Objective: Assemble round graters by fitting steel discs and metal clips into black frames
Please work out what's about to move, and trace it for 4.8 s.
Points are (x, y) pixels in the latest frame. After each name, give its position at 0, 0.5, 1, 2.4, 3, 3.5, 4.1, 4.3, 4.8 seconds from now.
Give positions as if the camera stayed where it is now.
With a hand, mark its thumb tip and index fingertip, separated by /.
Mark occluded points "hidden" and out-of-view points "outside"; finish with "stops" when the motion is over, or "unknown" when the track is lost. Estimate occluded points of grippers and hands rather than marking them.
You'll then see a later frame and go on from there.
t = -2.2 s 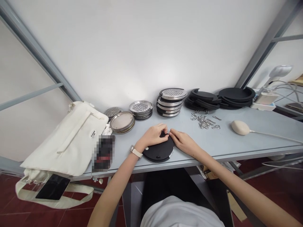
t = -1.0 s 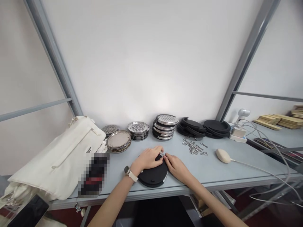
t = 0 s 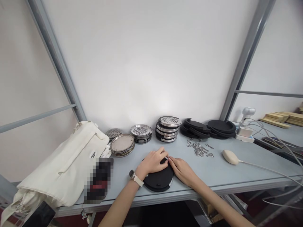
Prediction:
left hand: (167, 162)/(167, 159) (167, 161)/(168, 158) (167, 161)/(170, 158) (166, 153)/(168, 154) (166, 156)/(167, 157) (168, 160)/(167, 158) stops
right hand: (170, 159)/(168, 166) (171, 160)/(170, 165) (171, 160)/(170, 162) (171, 159)/(167, 159) (172, 158)/(171, 162) stops

